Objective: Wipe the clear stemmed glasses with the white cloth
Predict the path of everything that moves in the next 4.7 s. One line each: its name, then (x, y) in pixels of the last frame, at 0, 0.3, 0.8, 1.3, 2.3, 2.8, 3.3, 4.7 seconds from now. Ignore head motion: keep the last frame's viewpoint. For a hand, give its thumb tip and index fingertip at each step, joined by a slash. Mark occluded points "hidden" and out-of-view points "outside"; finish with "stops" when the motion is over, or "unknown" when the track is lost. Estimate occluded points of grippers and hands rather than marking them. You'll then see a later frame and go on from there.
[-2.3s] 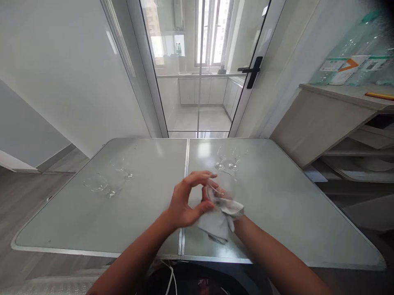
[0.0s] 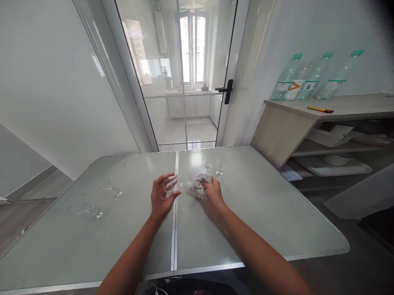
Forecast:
white cloth: (199, 185) (196, 186) (200, 187) (188, 206) (206, 199) (222, 208) (223, 212) (198, 211)
clear stemmed glass: (176, 185) (175, 186) (177, 185) (180, 190) (211, 181) (222, 180) stops
clear stemmed glass: (113, 188) (113, 188) (113, 188) (113, 188) (113, 188) (113, 188) (113, 188) (171, 188)
left hand: (182, 193)/(169, 178) (182, 193)/(168, 179) (184, 192)/(173, 177) (186, 189)/(177, 175) (184, 186)/(177, 178) (180, 185)/(181, 182) (178, 184)/(178, 186) (168, 181)/(167, 186)
right hand: (199, 180)/(199, 180) (198, 179)/(196, 179) (193, 185)/(197, 191) (193, 209)/(181, 195) (212, 201)/(209, 190) (219, 195)/(218, 192) (220, 194)/(218, 193) (182, 195)/(182, 187)

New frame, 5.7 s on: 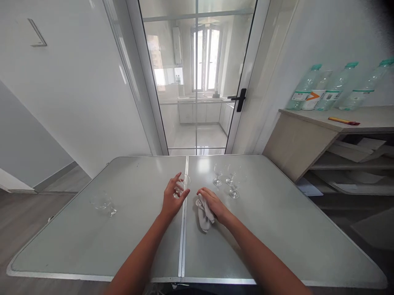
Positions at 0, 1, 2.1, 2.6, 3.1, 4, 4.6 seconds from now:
white cloth: (204, 212) (199, 196) (194, 201) (199, 194) (197, 199) (201, 190) (206, 187)
clear stemmed glass: (181, 186) (190, 196) (188, 201) (189, 195) (189, 204) (196, 195) (199, 195)
left hand: (188, 190)/(182, 174) (195, 201)/(194, 188) (197, 211)/(197, 192) (194, 199)/(196, 187) (197, 203)/(200, 201) (194, 191)/(192, 190) (194, 190)/(196, 200)
right hand: (202, 193)/(199, 197) (202, 193)/(196, 192) (208, 206)/(192, 203) (204, 191)/(196, 190) (210, 196)/(197, 200) (205, 190)/(203, 190) (210, 189)/(207, 186)

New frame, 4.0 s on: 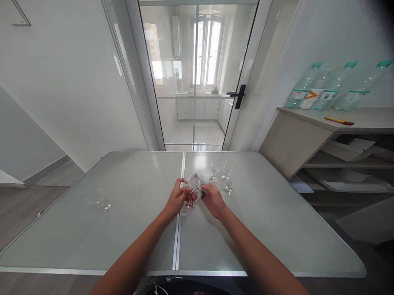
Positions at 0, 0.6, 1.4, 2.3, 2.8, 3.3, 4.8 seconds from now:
white cloth: (197, 186) (202, 183) (205, 182) (205, 183) (196, 190) (193, 193) (197, 193)
clear stemmed glass: (192, 191) (195, 190) (198, 189) (199, 195) (187, 186) stops
left hand: (190, 187)/(188, 185) (190, 186)/(191, 195) (194, 191)/(189, 192) (199, 200)/(196, 196) (187, 185)/(186, 175) stops
right hand: (200, 185)/(199, 186) (206, 185)/(203, 182) (210, 178)/(205, 178) (206, 183)/(203, 186) (193, 188)/(191, 182) (188, 195)/(189, 188) (193, 187)/(193, 191)

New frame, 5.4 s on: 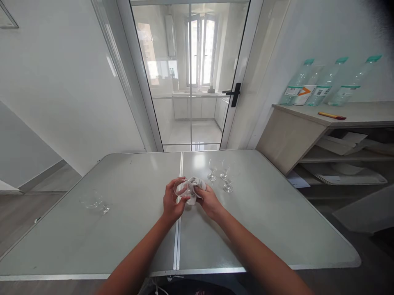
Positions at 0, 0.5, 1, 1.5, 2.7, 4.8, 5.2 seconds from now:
white cloth: (195, 189) (198, 191) (196, 198) (191, 208) (206, 198) (188, 199) (201, 186)
clear stemmed glass: (184, 189) (188, 192) (179, 184) (185, 187) (214, 181) stops
clear stemmed glass: (97, 205) (97, 205) (97, 205) (97, 205) (97, 205) (95, 202) (188, 179)
left hand: (189, 196)/(179, 181) (194, 201)/(186, 185) (186, 187)/(174, 174) (192, 189)/(184, 175) (190, 186)/(187, 181) (106, 193)/(91, 192) (186, 184)/(184, 170)
right hand: (195, 185)/(193, 184) (195, 189)/(194, 187) (199, 202)/(193, 198) (196, 209)/(185, 196) (210, 200)/(212, 187) (191, 201)/(185, 199) (200, 187)/(199, 183)

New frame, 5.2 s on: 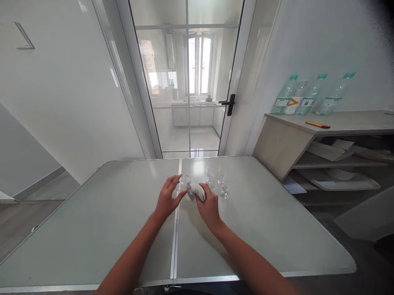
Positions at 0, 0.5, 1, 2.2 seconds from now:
white cloth: (198, 193) (191, 195) (192, 199) (197, 194)
clear stemmed glass: (185, 186) (185, 198) (183, 202) (190, 200)
left hand: (184, 191)/(181, 177) (187, 200)/(188, 187) (190, 205)/(186, 192) (189, 206)/(186, 198)
right hand: (197, 194)/(196, 190) (191, 201)/(189, 183) (192, 206)/(188, 188) (196, 192)/(192, 186)

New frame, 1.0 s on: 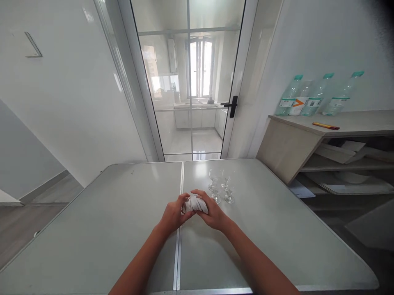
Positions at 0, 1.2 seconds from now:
right hand: (196, 211)/(192, 193) (200, 196)/(196, 190)

